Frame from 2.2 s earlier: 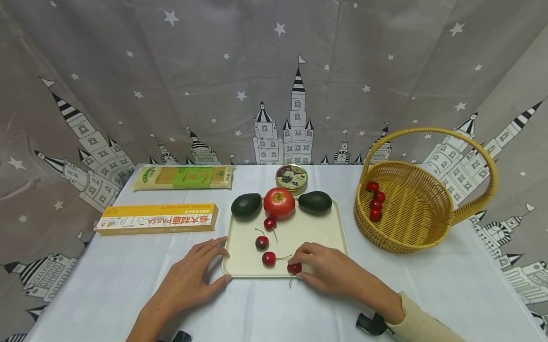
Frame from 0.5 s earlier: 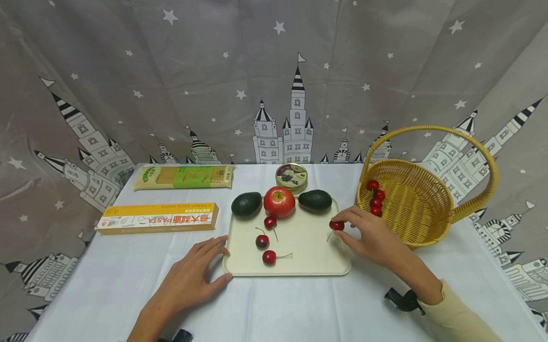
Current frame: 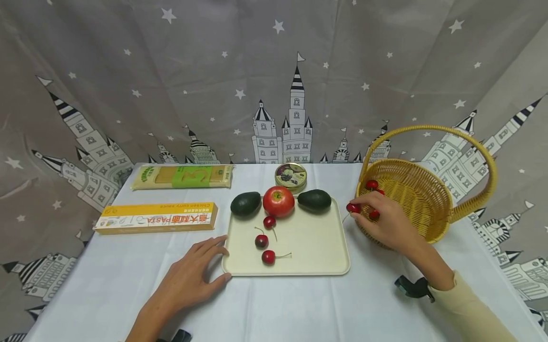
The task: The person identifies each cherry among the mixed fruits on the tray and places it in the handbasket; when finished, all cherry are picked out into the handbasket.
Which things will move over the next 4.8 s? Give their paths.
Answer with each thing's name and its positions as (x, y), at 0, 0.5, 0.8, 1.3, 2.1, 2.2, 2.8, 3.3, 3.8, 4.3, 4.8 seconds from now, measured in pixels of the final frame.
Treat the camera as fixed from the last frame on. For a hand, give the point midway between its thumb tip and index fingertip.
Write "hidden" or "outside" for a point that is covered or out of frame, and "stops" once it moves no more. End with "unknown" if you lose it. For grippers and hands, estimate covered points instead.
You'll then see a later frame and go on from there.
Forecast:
red cherry: (353, 208) (368, 200) (376, 197) (388, 192) (392, 194) stops
right hand: (341, 211) (358, 202) (364, 199) (375, 194) (379, 195) (379, 195) (379, 193) (364, 190) (346, 190) (316, 196) (285, 212)

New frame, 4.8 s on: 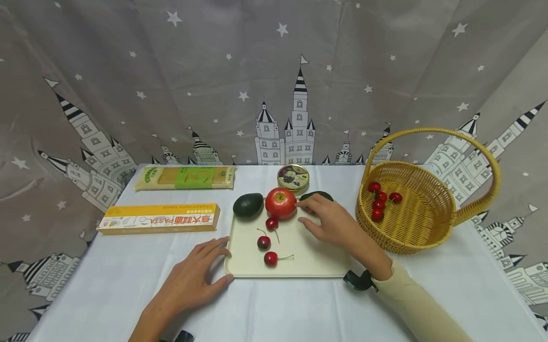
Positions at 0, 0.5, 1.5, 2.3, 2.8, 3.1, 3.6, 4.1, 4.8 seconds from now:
red cherry: (271, 224) (271, 224) (275, 229) (289, 226) (311, 217) (325, 212) (350, 203) (370, 201) (387, 200)
right hand: (288, 214) (264, 227) (262, 234) (277, 229) (298, 221) (312, 216) (337, 207) (357, 203) (377, 201)

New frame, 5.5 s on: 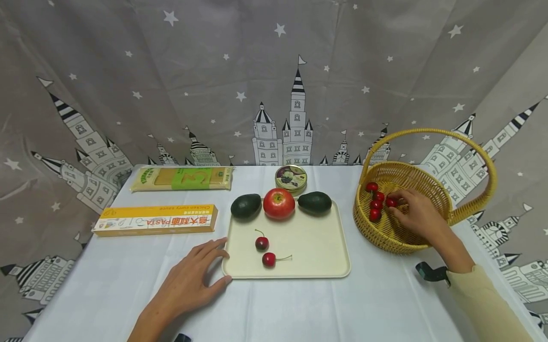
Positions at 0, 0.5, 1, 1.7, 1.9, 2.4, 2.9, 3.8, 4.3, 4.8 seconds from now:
right hand: (378, 205) (377, 205) (379, 205) (376, 198) (370, 195) (341, 197) (314, 211) (272, 248) (260, 263) (263, 266)

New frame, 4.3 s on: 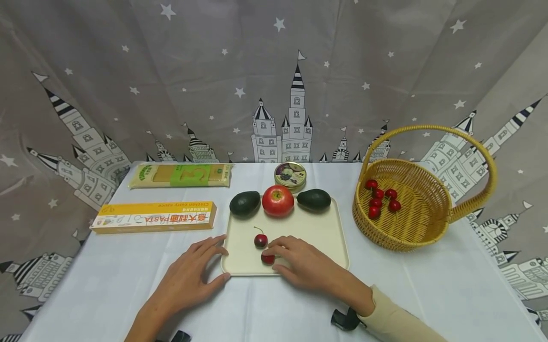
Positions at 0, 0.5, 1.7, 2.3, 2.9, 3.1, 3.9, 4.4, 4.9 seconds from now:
red cherry: (268, 257) (272, 261) (331, 222) (365, 206) (381, 208) (386, 208) (388, 210) (388, 211) hidden
right hand: (259, 261) (262, 264) (319, 226) (353, 209) (371, 210) (375, 210) (374, 213) (374, 213) (373, 204)

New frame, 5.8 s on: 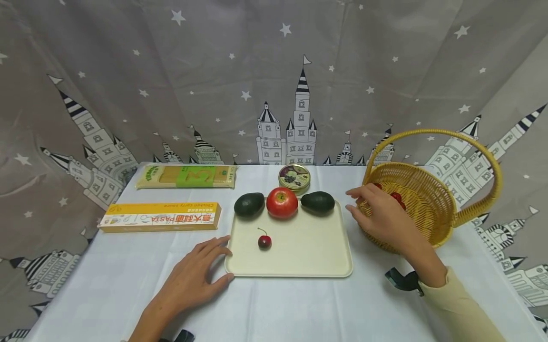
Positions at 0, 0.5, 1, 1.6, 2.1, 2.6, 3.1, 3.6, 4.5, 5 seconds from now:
dark red cherry: (265, 242) (265, 242) (265, 242) (265, 242) (264, 242) (267, 239) (288, 231) (314, 224) (360, 210) (376, 209)
right hand: (336, 203) (300, 214) (271, 228) (255, 241) (252, 243) (256, 241) (277, 234) (302, 227) (346, 213) (363, 212)

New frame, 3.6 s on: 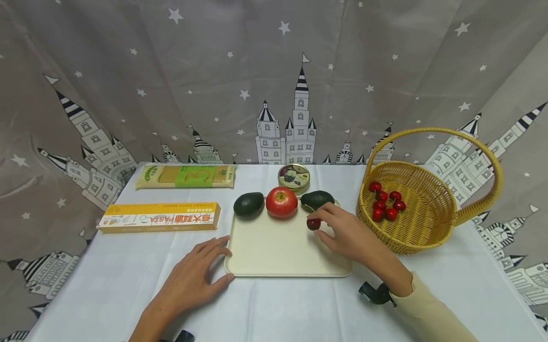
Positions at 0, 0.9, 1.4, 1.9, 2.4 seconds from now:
dark red cherry: (313, 223) (360, 209) (376, 208) (390, 215) hidden
right hand: (302, 227) (346, 212) (363, 212) (373, 217) unknown

